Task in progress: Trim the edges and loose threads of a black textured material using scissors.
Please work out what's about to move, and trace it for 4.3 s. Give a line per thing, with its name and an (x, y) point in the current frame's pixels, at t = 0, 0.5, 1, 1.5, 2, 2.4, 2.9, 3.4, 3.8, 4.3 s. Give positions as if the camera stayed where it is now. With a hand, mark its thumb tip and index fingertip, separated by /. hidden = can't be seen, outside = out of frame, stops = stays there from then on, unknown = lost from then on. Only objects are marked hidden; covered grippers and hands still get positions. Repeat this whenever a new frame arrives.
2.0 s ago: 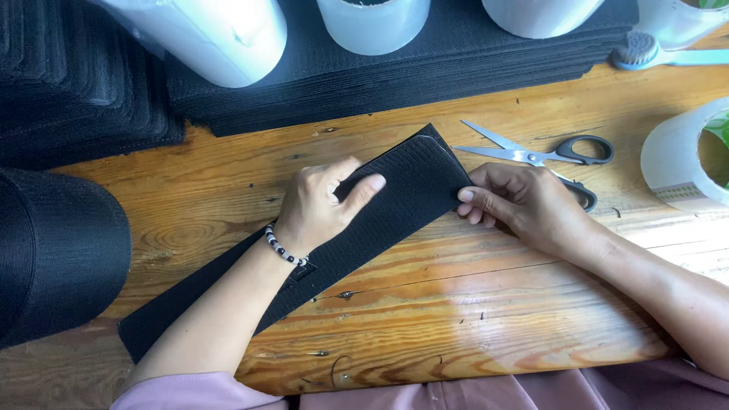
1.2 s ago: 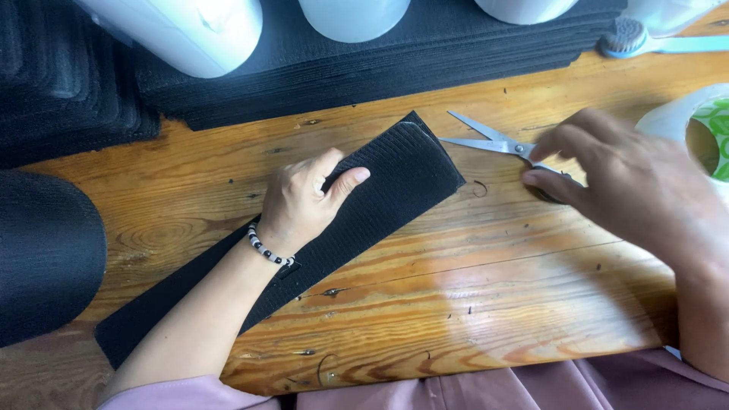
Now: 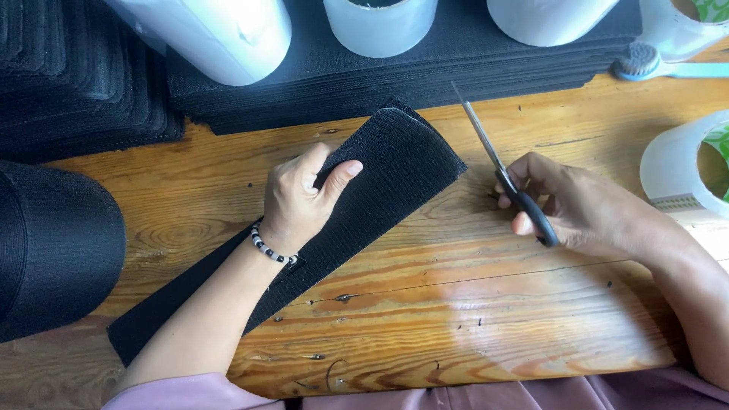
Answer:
black-handled scissors: (501, 173) (487, 200) (486, 200) (483, 196) stops
left hand: (355, 165)/(330, 175) (355, 166)/(328, 177) (356, 168)/(332, 175) (354, 169)/(339, 161) (350, 170)/(336, 162) (349, 171)/(337, 156) (349, 174)/(335, 162) (353, 177)/(337, 169) (351, 176)/(338, 165) (354, 183)/(337, 169)
right hand: (516, 230)/(510, 197) (512, 248)/(510, 230) (510, 243)/(509, 229) (497, 253)/(509, 223) (491, 254)/(520, 214) (490, 253)/(523, 209) (487, 259)/(521, 209) stops

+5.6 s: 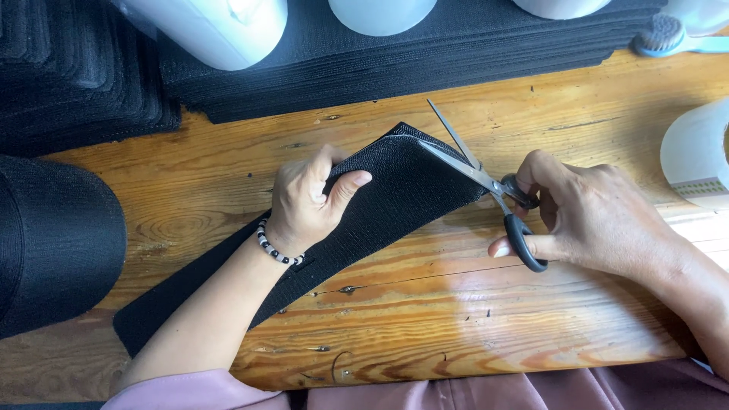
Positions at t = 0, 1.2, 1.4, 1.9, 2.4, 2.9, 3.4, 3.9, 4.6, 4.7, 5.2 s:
black-handled scissors: (494, 187) (493, 187) (492, 186) (491, 185) (491, 183) (492, 180) (492, 178) (492, 172) stops
left hand: (363, 177)/(348, 164) (370, 180)/(352, 169) (369, 178)/(352, 169) (376, 180)/(359, 172) (380, 184)/(363, 175) (384, 178)/(363, 165) (380, 170)/(360, 169) (380, 168)/(350, 177) stops
right hand: (496, 257)/(533, 200) (493, 256)/(530, 201) (493, 250)/(529, 198) (491, 251)/(531, 197) (492, 249)/(530, 195) (491, 241)/(530, 198) (489, 237)/(527, 198) (490, 229)/(525, 198) (489, 226)/(525, 195) stops

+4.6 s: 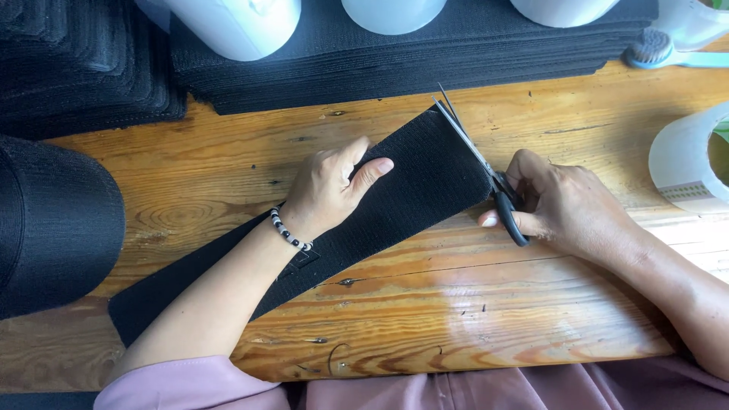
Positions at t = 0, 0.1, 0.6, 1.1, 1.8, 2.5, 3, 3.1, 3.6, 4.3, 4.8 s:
left hand: (386, 164)/(355, 172) (386, 163)/(357, 170) (388, 165)/(359, 171) (387, 165)/(356, 172) (391, 170)/(362, 174) (397, 175)/(368, 177) (396, 174)/(369, 176) (396, 174)/(367, 178) (399, 177)/(372, 176) (401, 177)/(376, 174) (399, 167)/(369, 180)
right hand: (485, 224)/(521, 195) (485, 223)/(522, 192) (484, 220)/(517, 192) (483, 221)/(518, 193) (486, 224)/(519, 195) (489, 227)/(519, 198) (488, 227)/(520, 202) (487, 227)/(518, 199) (486, 225)/(519, 199) (485, 223)/(518, 197) (479, 215)/(505, 190)

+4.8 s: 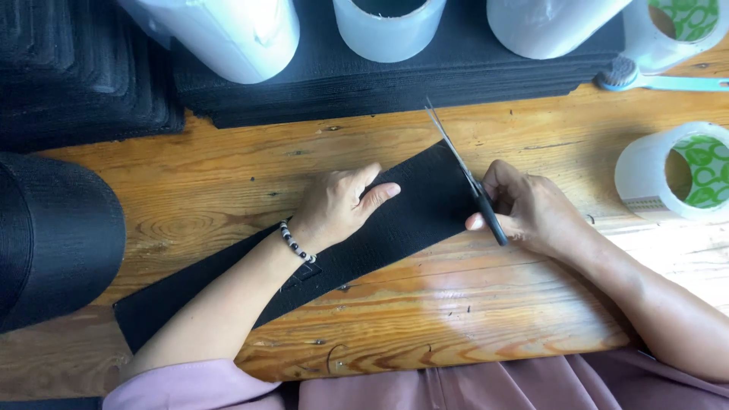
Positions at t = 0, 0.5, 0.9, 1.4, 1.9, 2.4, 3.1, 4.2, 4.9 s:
black-handled scissors: (470, 180) (464, 173) (467, 176) (468, 183) (470, 183) (469, 181) (486, 155) (489, 154) (494, 159)
left hand: (394, 184)/(366, 195) (396, 183)/(367, 189) (397, 186)/(368, 192) (397, 190)/(376, 184) (400, 193)/(377, 189) (402, 194)/(377, 189) (403, 195)/(379, 193) (399, 177)/(391, 182) (400, 180)/(396, 179)
right hand: (467, 225)/(490, 202) (460, 214)/(486, 198) (463, 215)/(487, 200) (462, 221)/(488, 207) (462, 218)/(488, 208) (461, 218)/(487, 209) (457, 200)/(469, 179) (458, 199)/(471, 181) (466, 204)/(480, 182)

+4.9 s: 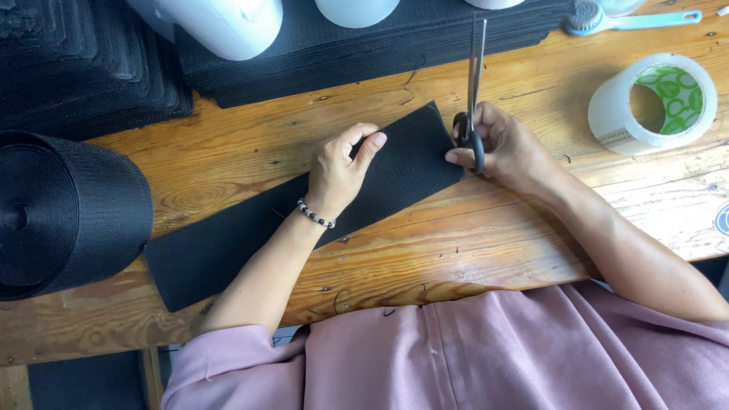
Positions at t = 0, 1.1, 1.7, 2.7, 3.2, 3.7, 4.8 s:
black-handled scissors: (470, 109) (457, 123) (476, 106) (467, 110) (460, 120) (454, 130) (451, 127)
left hand: (382, 133)/(381, 135) (381, 130)/(380, 138) (394, 143)/(388, 144) (373, 129)/(367, 127) (374, 134)/(368, 128) (375, 130)/(372, 130) (373, 128)/(368, 121)
right hand: (448, 155)/(461, 134) (446, 160)/(459, 136) (447, 141)/(463, 119) (453, 159)/(462, 136) (449, 162)/(460, 139) (445, 164)/(459, 138) (444, 167)/(458, 147)

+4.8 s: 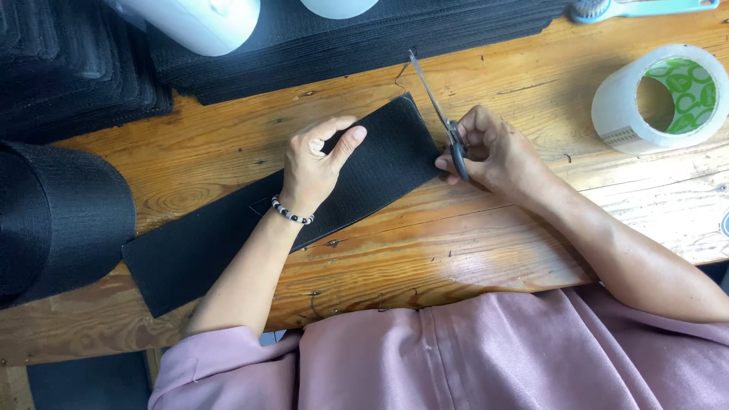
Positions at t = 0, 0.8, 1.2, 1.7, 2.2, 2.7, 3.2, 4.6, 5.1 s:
black-handled scissors: (445, 124) (444, 127) (444, 129) (446, 126) (440, 131) (440, 131) (445, 130) (446, 125) (436, 136)
left hand: (361, 128)/(357, 119) (366, 131)/(359, 134) (366, 132)/(356, 140) (369, 134)/(362, 142) (367, 131)/(364, 142) (366, 130)/(364, 129) (364, 132)/(361, 138) (356, 128)/(354, 124) (358, 129)/(357, 132)

